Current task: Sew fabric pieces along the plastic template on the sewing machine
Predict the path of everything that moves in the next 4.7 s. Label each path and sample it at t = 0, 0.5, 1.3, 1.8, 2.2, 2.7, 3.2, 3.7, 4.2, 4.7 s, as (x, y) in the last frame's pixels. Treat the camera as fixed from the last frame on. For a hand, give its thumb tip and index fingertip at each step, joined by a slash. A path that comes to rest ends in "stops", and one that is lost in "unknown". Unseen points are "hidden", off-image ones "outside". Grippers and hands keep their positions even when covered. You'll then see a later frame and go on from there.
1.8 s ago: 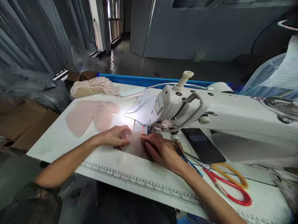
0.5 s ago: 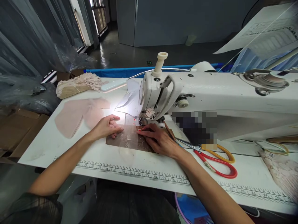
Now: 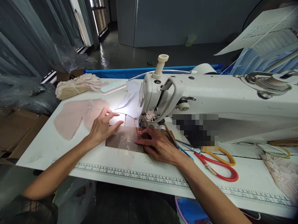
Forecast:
sheer pale pink fabric piece: (128, 139) (132, 137) (132, 137) (132, 138) (134, 135) (133, 131) (132, 125) (132, 126) (135, 131) (134, 130)
left hand: (122, 123)/(119, 118) (136, 129)/(139, 124) (136, 132)/(140, 124) (138, 132)/(137, 123) (136, 140)/(137, 134) (139, 135)/(138, 127) (129, 110)/(130, 112) (135, 144)/(138, 143) (136, 139)/(136, 141) (138, 141)/(138, 142)
right hand: (144, 145)/(134, 143) (145, 140)/(136, 136) (145, 140)/(136, 135) (145, 139)/(136, 136) (145, 139)/(137, 133) (144, 138)/(137, 131) (159, 127)/(154, 126) (158, 128)/(151, 127) (148, 135)/(139, 128) (147, 136)/(139, 129)

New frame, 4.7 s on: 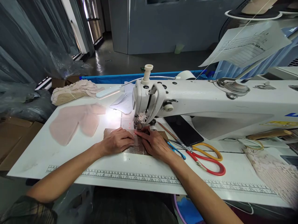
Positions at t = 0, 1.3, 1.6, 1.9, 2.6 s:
sheer pale pink fabric piece: (129, 132) (128, 125) (127, 123) (127, 121) (126, 118)
left hand: (133, 143)/(133, 143) (131, 146)/(133, 138) (131, 143)/(134, 133) (130, 142)/(133, 132) (131, 138)/(133, 127)
right hand: (142, 137)/(134, 131) (142, 138)/(134, 133) (142, 138)/(134, 132) (141, 137)/(134, 131) (148, 126)/(146, 131)

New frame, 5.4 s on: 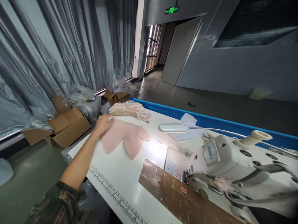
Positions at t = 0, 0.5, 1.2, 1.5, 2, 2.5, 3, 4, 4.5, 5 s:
sheer pale pink fabric piece: (113, 136) (113, 136) (113, 136) (113, 135) (114, 132) (115, 134) (131, 151) (177, 200) (178, 195) (175, 196)
left hand: (114, 119)/(114, 117) (115, 119)/(117, 119) (119, 124)/(119, 125) (117, 123)/(118, 124) (130, 134)/(128, 137) (124, 121)/(117, 127) unknown

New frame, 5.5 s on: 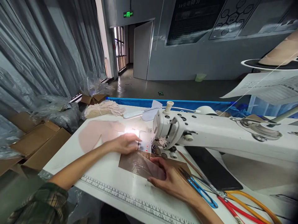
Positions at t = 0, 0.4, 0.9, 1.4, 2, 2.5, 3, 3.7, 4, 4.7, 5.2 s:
sheer pale pink fabric piece: (144, 164) (150, 169) (146, 167) (132, 194) (138, 174) (143, 158) (143, 160) (148, 164) (153, 168) (135, 160) (138, 162)
left hand: (137, 146)/(142, 141) (141, 155)/(139, 152) (139, 165)/(140, 161) (138, 190)/(150, 164) (142, 160)/(136, 158) (137, 139)/(133, 142) (138, 139)/(133, 142) (138, 151)/(137, 146) (143, 173)/(144, 166) (132, 162)/(133, 153) (136, 158)/(132, 145)
right hand: (150, 175)/(150, 162) (160, 157)/(158, 167) (157, 158)/(155, 171) (135, 172)/(134, 180) (150, 162)/(151, 162) (157, 152)/(158, 157) (157, 152)/(157, 157) (166, 155)/(173, 164) (167, 173)/(172, 170) (149, 166)/(142, 160) (155, 165)/(146, 159)

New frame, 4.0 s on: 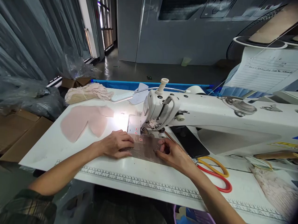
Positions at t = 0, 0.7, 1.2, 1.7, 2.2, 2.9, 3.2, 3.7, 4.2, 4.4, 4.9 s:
sheer pale pink fabric piece: (142, 147) (125, 142) (128, 144) (131, 143) (132, 143) stops
left hand: (133, 153)/(134, 147) (123, 144)/(123, 136) (126, 140)/(122, 128) (129, 142)/(122, 126) (128, 141)/(122, 127) (128, 141)/(122, 126) (135, 137)/(134, 136) (138, 140)/(136, 135) (138, 138)/(140, 131) stops
right hand: (154, 150)/(159, 146) (139, 146)/(132, 142) (144, 144)/(136, 140) (146, 146)/(138, 141) (149, 147)/(140, 143) (149, 152)/(139, 150) (150, 152)/(140, 150) (148, 149)/(139, 147) (147, 148)/(139, 142) stops

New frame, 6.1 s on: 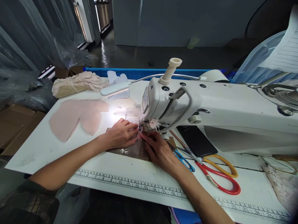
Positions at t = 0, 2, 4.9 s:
left hand: (138, 137)/(137, 131) (74, 93)/(73, 81) unknown

